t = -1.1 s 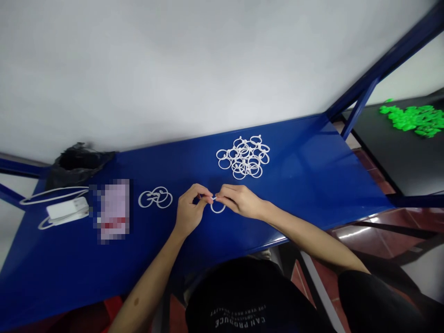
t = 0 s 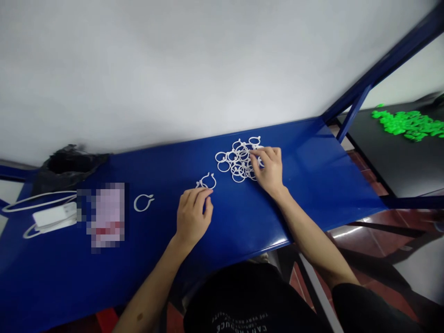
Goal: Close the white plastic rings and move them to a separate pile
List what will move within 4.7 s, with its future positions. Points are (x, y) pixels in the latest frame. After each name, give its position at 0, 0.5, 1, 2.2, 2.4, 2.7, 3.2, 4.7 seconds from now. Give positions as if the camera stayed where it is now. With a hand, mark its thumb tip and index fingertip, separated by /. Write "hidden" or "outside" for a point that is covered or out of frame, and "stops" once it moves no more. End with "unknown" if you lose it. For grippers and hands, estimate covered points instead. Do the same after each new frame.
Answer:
white plastic ring: (208, 182) (206, 183) (213, 187) (213, 198) (214, 203) (217, 213) (242, 167) hidden
white plastic ring: (201, 189) (206, 189) (209, 201) (191, 197) (191, 197) (191, 197) (189, 196) (216, 205)
left hand: (208, 199)/(213, 191) (205, 194)/(204, 186) (205, 195)/(207, 194) (207, 194)/(205, 189) (211, 198)/(210, 195) (212, 206)/(210, 208) (192, 190)/(190, 180) (211, 197)/(212, 201)
right hand: (253, 157)/(248, 153) (216, 192)/(211, 184) (216, 194)/(212, 183) (216, 202)/(213, 195) (218, 200)/(214, 200) (218, 209)/(215, 211) (243, 165)/(237, 162) (217, 200)/(214, 199)

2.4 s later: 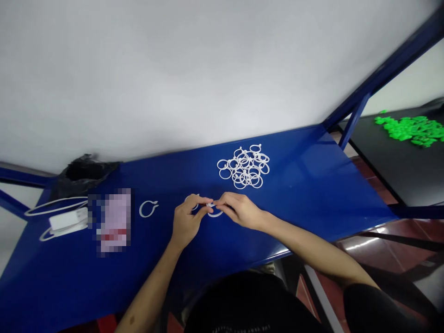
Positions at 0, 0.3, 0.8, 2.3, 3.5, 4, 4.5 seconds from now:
white plastic ring: (215, 209) (218, 219) (242, 175) hidden hidden hidden hidden
white plastic ring: (194, 203) (194, 203) (192, 202) (218, 212) (257, 154) hidden hidden
white plastic ring: (147, 209) (147, 209) (147, 209) (147, 209) (168, 199) (195, 197) (206, 205)
left hand: (213, 205)/(212, 201) (214, 213)/(212, 215) (195, 197)/(194, 187) (213, 204)/(214, 208) (200, 197)/(196, 189) (202, 198)/(198, 186) (212, 203)/(211, 202)
right hand: (220, 207)/(216, 207) (219, 215)/(216, 218) (244, 172)/(238, 169) (219, 206)/(216, 205) (256, 151)/(254, 153) (228, 186)/(225, 186) (210, 217)/(215, 206)

